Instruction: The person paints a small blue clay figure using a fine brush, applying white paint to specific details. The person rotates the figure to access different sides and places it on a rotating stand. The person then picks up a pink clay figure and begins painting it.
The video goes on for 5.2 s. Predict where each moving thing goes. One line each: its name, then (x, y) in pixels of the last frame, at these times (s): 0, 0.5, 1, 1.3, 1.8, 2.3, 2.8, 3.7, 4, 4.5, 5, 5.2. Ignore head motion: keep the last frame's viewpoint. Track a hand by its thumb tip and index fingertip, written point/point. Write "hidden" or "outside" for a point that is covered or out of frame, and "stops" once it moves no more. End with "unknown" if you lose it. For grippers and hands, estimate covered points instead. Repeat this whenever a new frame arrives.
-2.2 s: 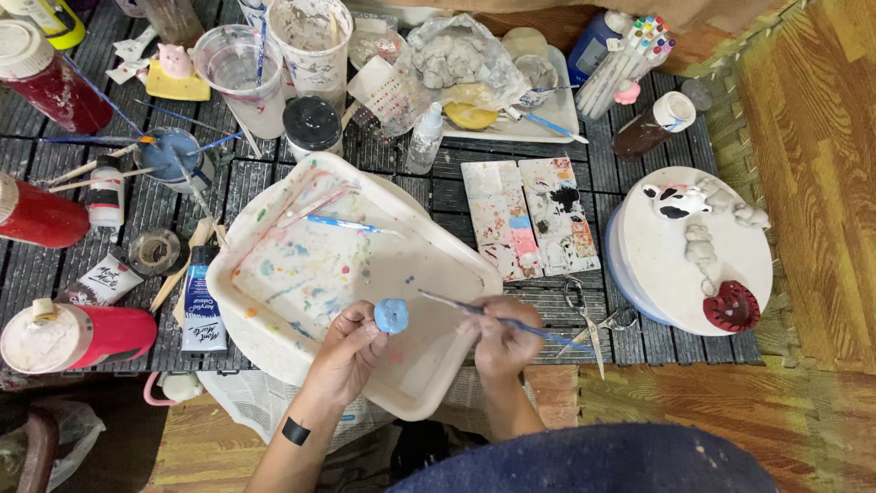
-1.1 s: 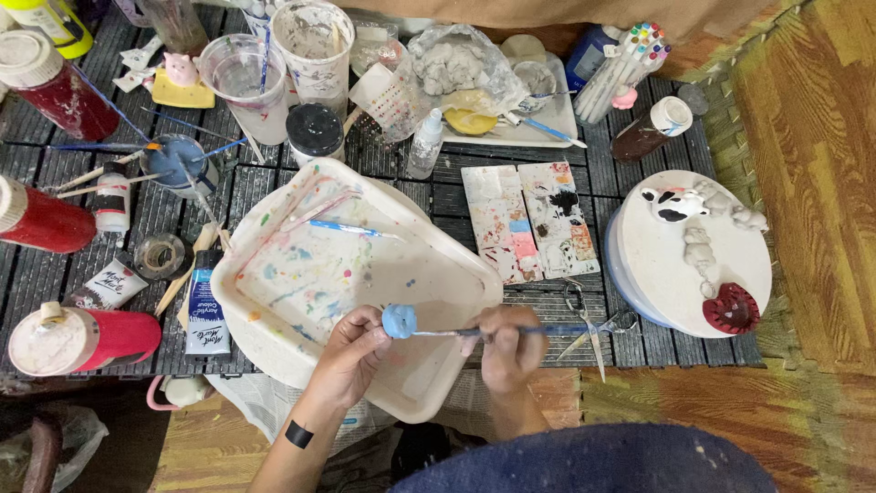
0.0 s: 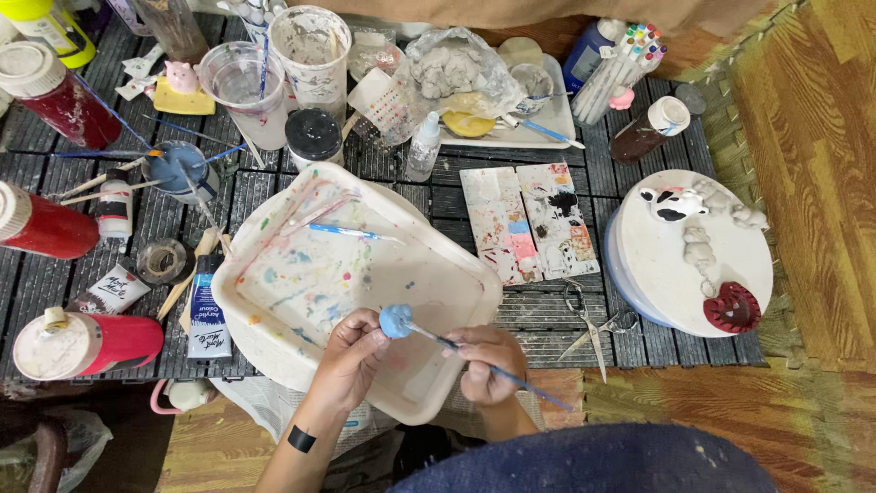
small blue clay figure: (396, 322) (397, 319) (399, 320) (397, 323) (392, 344) (400, 337) (403, 335) (401, 334) (400, 335) (400, 335) (418, 358) (425, 352)
fine blue-handled paintbrush: (487, 366) (492, 364) (508, 353) (541, 341) (470, 321) (503, 321) (499, 300) (491, 301) (489, 295) (495, 297) (459, 319) (467, 297)
left hand: (379, 334)/(376, 328) (381, 331)/(377, 326) (382, 332)/(377, 328) (381, 334)/(378, 330) (379, 349)/(386, 335) (385, 346)/(389, 329) (388, 346)/(390, 329) (384, 343)/(388, 328) (384, 342)/(390, 329) (384, 342)/(387, 331) (402, 361)/(406, 347) (407, 352)/(410, 338)
right hand: (477, 357)/(466, 346) (483, 362)/(468, 348) (501, 351)/(482, 342) (513, 328)/(491, 317) (449, 298)/(436, 295) (502, 320)/(483, 325) (501, 297)/(483, 302) (498, 291)/(481, 301) (497, 289)/(479, 300) (501, 295)/(483, 303) (439, 305)/(434, 315) (440, 326)/(461, 305)

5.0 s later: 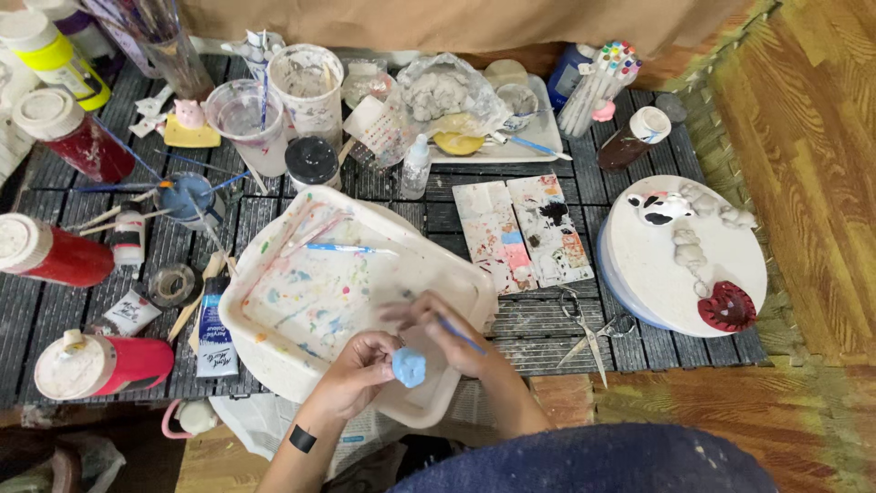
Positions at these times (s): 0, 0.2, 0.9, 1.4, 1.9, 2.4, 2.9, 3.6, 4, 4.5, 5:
small blue clay figure: (408, 367) (414, 360) (543, 231) (646, 123) (626, 112) (591, 104) (605, 113) (501, 234) (441, 297) (422, 325) (409, 317)
fine blue-handled paintbrush: (445, 326) (452, 304) (593, 217) (699, 95) (692, 78) (699, 131) (654, 130) (552, 211) (499, 263) (487, 305) (474, 317)
paint-stained white plastic tray: (357, 303) (357, 303) (366, 298) (396, 256) (406, 241) (418, 239) (418, 239) (385, 275) (367, 290) (352, 297) (352, 297)
left hand: (392, 370)/(396, 356) (396, 361)/(400, 347) (514, 229)/(531, 207) (637, 97)/(640, 85) (629, 95)/(630, 84) (599, 82)/(599, 76) (616, 88)/(616, 82) (478, 200)/(493, 200) (446, 330)/(427, 272) (430, 352)/(407, 305) (423, 336)/(396, 300)
right hand: (425, 313)/(420, 323) (427, 334)/(447, 313) (547, 222)/(563, 218) (654, 101)/(696, 100) (648, 81)/(688, 81) (665, 128)/(693, 131) (623, 126)/(650, 128) (511, 218)/(546, 215) (458, 279)/(489, 275) (444, 307)/(475, 307) (433, 307)/(462, 313)

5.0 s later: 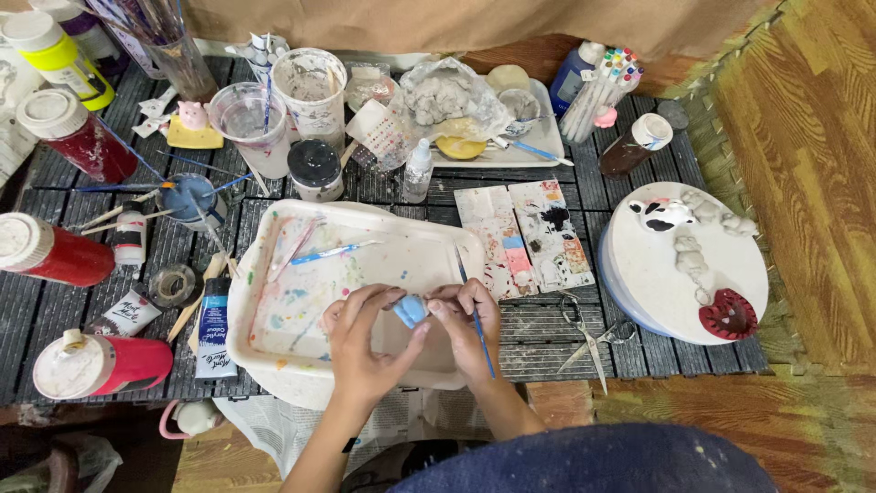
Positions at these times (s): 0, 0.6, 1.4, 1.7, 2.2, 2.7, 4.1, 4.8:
small blue clay figure: (411, 311) (411, 307) (411, 312) (413, 313) (391, 320) (396, 324) (393, 342) (393, 344)
fine blue-handled paintbrush: (475, 312) (474, 316) (474, 320) (515, 331) (589, 304) (555, 252) (443, 271) (441, 271)
left hand: (424, 328)/(399, 292) (424, 325)/(402, 289) (423, 328)/(407, 293) (422, 329)/(406, 299) (398, 334)/(382, 307) (403, 339)/(390, 310) (401, 364)/(390, 326) (400, 366)/(390, 324)
right hand: (435, 302)/(463, 308) (437, 306)/(462, 315) (436, 312)/(462, 318) (502, 314)/(494, 304) (584, 284)/(571, 288) (543, 244)/(545, 245) (438, 257)/(431, 279) (437, 258)/(428, 284)

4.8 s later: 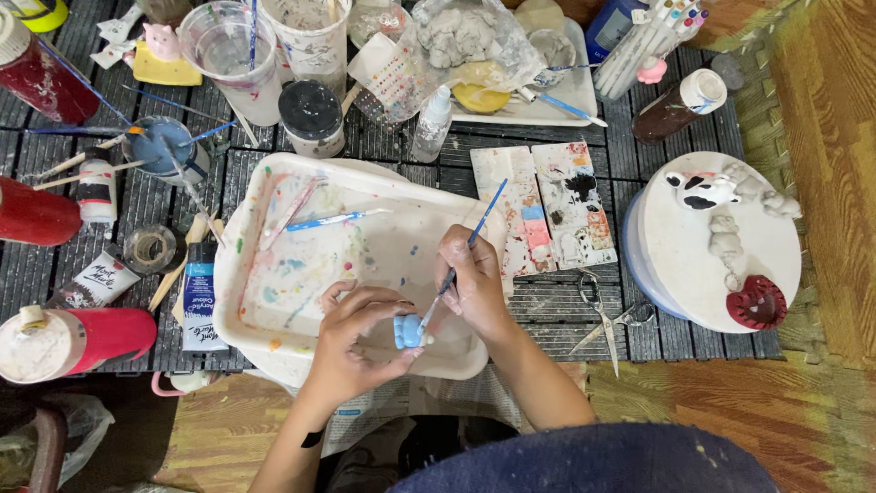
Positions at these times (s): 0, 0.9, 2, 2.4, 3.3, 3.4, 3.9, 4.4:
fine blue-handled paintbrush: (464, 253) (461, 251) (483, 248) (487, 271) (518, 290) (518, 286) (487, 273) (505, 264)
right hand: (461, 239)/(448, 266) (455, 235)/(445, 263) (466, 240)/(459, 263) (471, 271)/(462, 285) (496, 290)/(491, 293) (496, 291)/(491, 294) (465, 275)/(462, 283) (490, 262)/(478, 267)

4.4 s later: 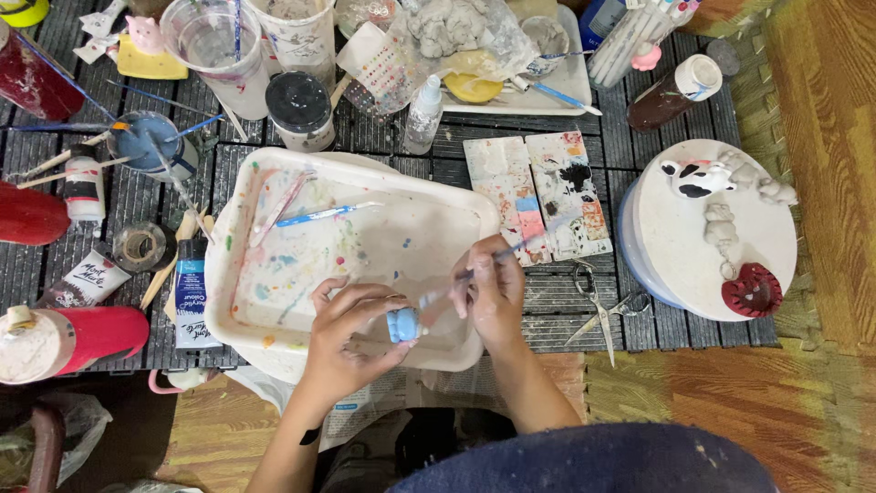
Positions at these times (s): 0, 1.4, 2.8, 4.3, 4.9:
fine blue-handled paintbrush: (498, 256) (474, 290) (501, 292) (467, 295) (470, 320)
right hand: (483, 254)/(471, 260) (447, 283)/(442, 277) (443, 306)/(441, 310) (417, 312)/(421, 312) (421, 325)/(431, 326)

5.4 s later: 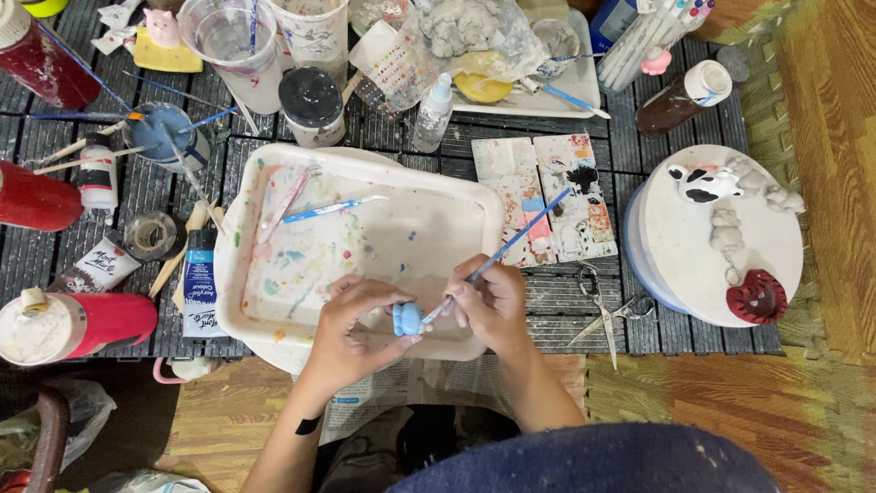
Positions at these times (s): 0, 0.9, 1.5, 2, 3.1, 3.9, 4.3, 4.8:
fine blue-handled paintbrush: (495, 256) (464, 246) (469, 245) (490, 249) (484, 249) stops
right hand: (456, 282)/(455, 282) (435, 269)/(436, 278) (442, 263)/(441, 278) (470, 265)/(457, 280) (461, 271)/(449, 283) (453, 272)/(443, 285) (460, 266)/(450, 280) (459, 273)/(448, 287)

